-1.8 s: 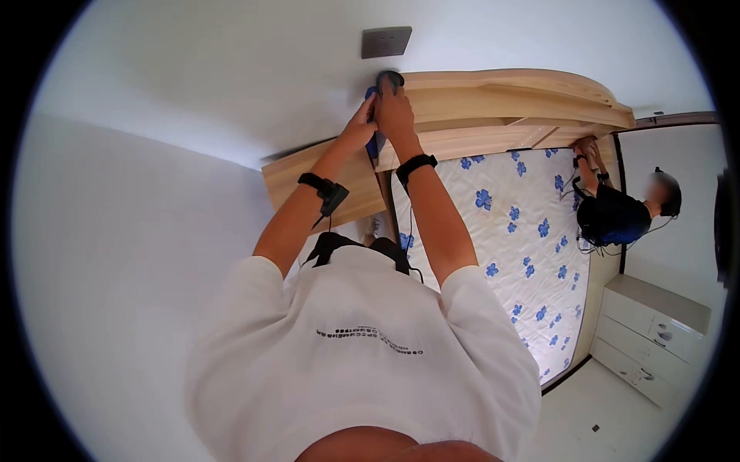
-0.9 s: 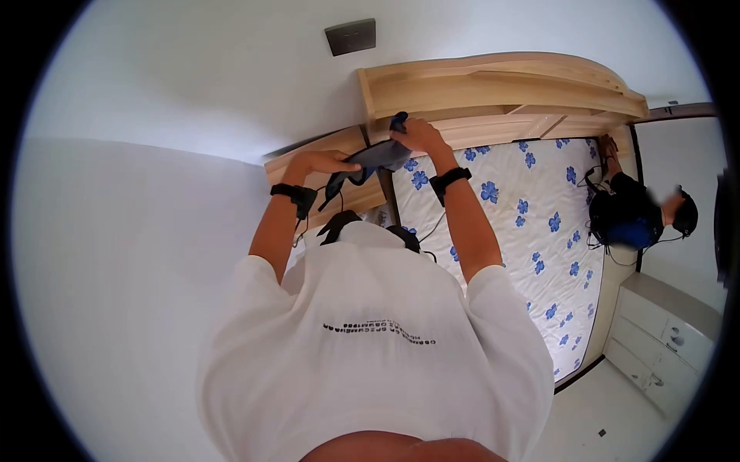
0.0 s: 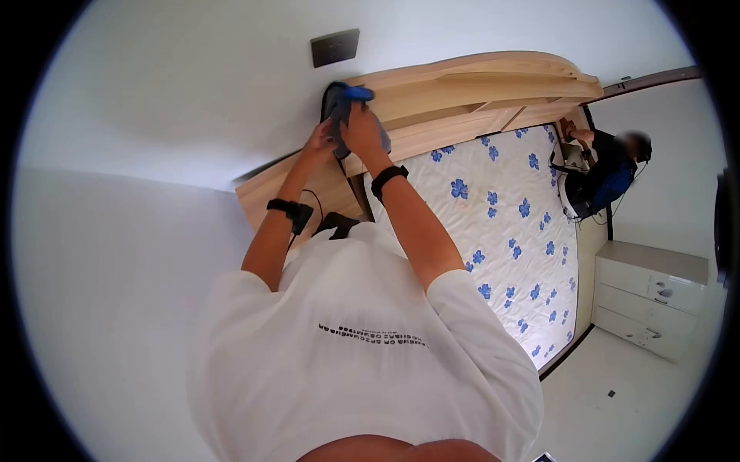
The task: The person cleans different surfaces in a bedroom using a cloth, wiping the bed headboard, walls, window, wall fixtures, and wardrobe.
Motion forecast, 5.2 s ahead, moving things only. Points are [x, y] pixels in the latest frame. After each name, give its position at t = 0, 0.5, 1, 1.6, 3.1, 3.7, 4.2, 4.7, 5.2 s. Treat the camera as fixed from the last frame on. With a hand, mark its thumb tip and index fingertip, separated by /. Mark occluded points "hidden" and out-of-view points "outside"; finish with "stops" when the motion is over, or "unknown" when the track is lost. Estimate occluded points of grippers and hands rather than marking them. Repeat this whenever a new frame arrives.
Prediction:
gray and blue cleaning cloth: [345, 112] [341, 108] [342, 111] [341, 117] [341, 133] [347, 116] [364, 119] [405, 124] [426, 105]
left hand: [338, 141]/[329, 116] [359, 140]/[348, 110] [364, 135]/[359, 118] [366, 132]/[357, 118] [346, 132]/[347, 118] [360, 133]/[372, 116] [371, 126]/[384, 112] [410, 114]/[426, 99] [436, 95]/[442, 87]
right hand: [340, 121]/[354, 103] [341, 116]/[356, 99] [342, 117]/[354, 102] [345, 125]/[354, 98] [364, 150]/[366, 144] [353, 143]/[357, 137] [354, 126]/[357, 115] [421, 125]/[414, 114] [410, 134]/[413, 128]

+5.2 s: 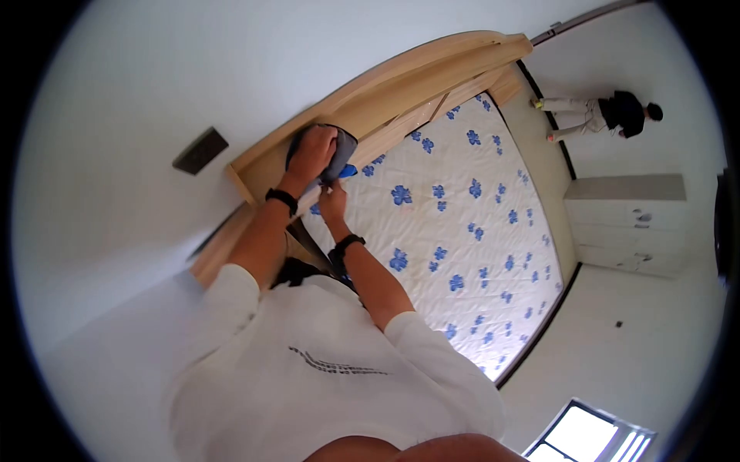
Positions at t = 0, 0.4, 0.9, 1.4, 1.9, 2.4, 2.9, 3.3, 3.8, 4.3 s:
gray and blue cleaning cloth: [328, 150] [318, 157] [283, 179] [351, 144] [371, 123] [403, 126] [395, 147] [421, 291] [421, 445] outside
left hand: [334, 140]/[337, 129] [312, 161]/[311, 149] [306, 173]/[305, 171] [355, 138]/[345, 138] [378, 143]/[385, 117] [405, 115]/[420, 96] [379, 138]/[385, 123] [437, 300]/[435, 297] [435, 455]/[432, 454] outside
right hand: [324, 183]/[325, 173] [296, 190]/[299, 174] [276, 187]/[277, 171] [329, 151]/[333, 136] [349, 126]/[353, 113] [378, 150]/[395, 142] [386, 228]/[406, 221] [396, 283]/[416, 275] [416, 420]/[423, 418] outside

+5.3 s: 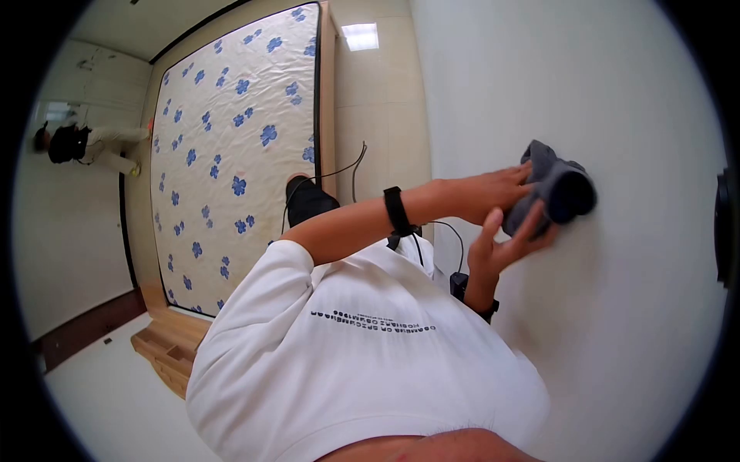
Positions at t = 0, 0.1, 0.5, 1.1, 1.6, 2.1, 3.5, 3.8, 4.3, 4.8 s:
gray and blue cleaning cloth: [552, 191] [542, 188] [587, 242] [586, 211] [500, 157] [507, 129] [519, 56] [482, 63] outside outside
left hand: [515, 218]/[546, 197] [511, 219]/[527, 210] [542, 245]/[576, 232] [548, 213]/[587, 196] [497, 182]/[505, 160] [504, 147]/[507, 125] [487, 74]/[507, 61] [457, 75]/[475, 68] outside outside
right hand: [504, 216]/[549, 210] [500, 210]/[541, 199] [518, 258]/[569, 251] [521, 230]/[564, 232] [492, 200]/[509, 182] [513, 164]/[514, 147] [507, 61]/[510, 85] [473, 63]/[477, 84] outside outside

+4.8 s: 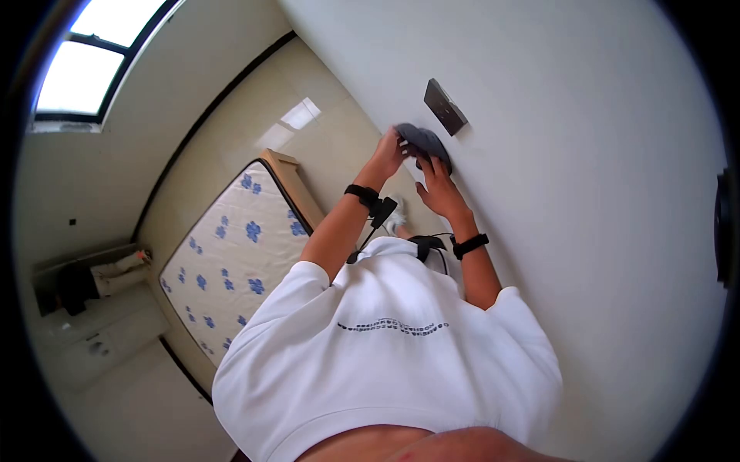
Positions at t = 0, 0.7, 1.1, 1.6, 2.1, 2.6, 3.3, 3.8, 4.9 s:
gray and blue cleaning cloth: [423, 144] [407, 95] [391, 72] [350, 11] outside [349, 21] outside [317, 21] outside
left hand: [399, 122]/[412, 123] [391, 71]/[397, 73] [377, 45]/[362, 37] [351, 17]/[336, 1] [329, 6]/outside [345, 41]/[342, 28] outside [320, 20]/[323, 20] outside
right hand: [417, 180]/[421, 150] [375, 125]/[370, 108] [382, 122]/[381, 96] [332, 42]/[352, 11] outside [322, 14]/[320, 11] [282, 11]/outside [306, 30]/[316, 9] outside

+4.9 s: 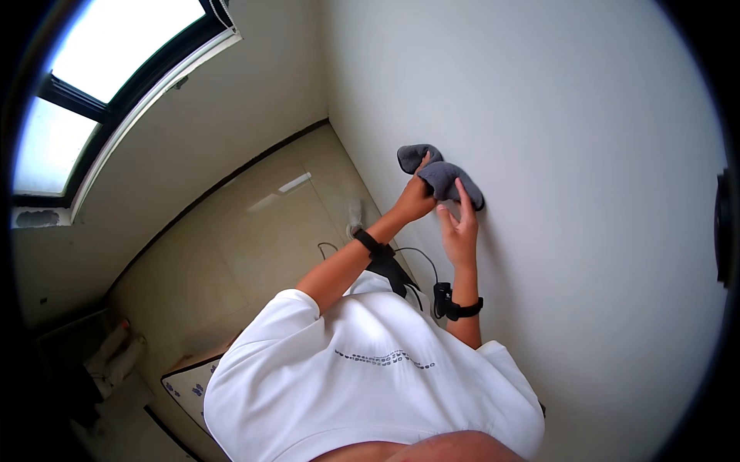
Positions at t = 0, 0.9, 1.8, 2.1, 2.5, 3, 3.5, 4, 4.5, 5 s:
gray and blue cleaning cloth: [441, 177] [385, 94] [405, 48] outside outside outside outside outside outside outside
left hand: [437, 187]/[446, 164] [370, 100]/[374, 90] [414, 196]/[396, 140] [248, 140]/[244, 148] [157, 15]/[157, 24] unknown
right hand: [438, 200]/[458, 175] [378, 105]/[387, 81] [366, 22]/[389, 3] outside outside outside outside outside outside [202, 3]/[203, 7]

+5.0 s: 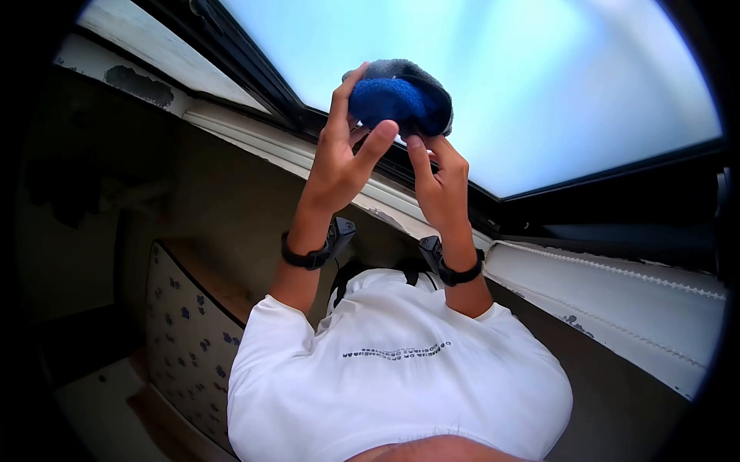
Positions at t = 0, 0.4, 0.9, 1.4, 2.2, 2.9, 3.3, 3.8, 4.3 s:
gray and blue cleaning cloth: [397, 98] [363, 114] [310, 76] [286, 85] [302, 108] [323, 124] [337, 133] [382, 153] [349, 139]
left hand: [385, 118]/[360, 71] [356, 119]/[327, 90] [288, 96]/[287, 83] [298, 123]/[290, 115] [304, 134]/[300, 95] [323, 149]/[326, 122] [331, 150]/[336, 128] [356, 165]/[376, 143] [342, 158]/[346, 128]
right hand: [407, 138]/[408, 128] [382, 143]/[386, 135] [319, 101]/[332, 76] [263, 94]/[286, 73] [291, 106]/[309, 85] [312, 140]/[332, 118] [327, 142]/[353, 128] [367, 156]/[377, 152] [335, 152]/[356, 136]

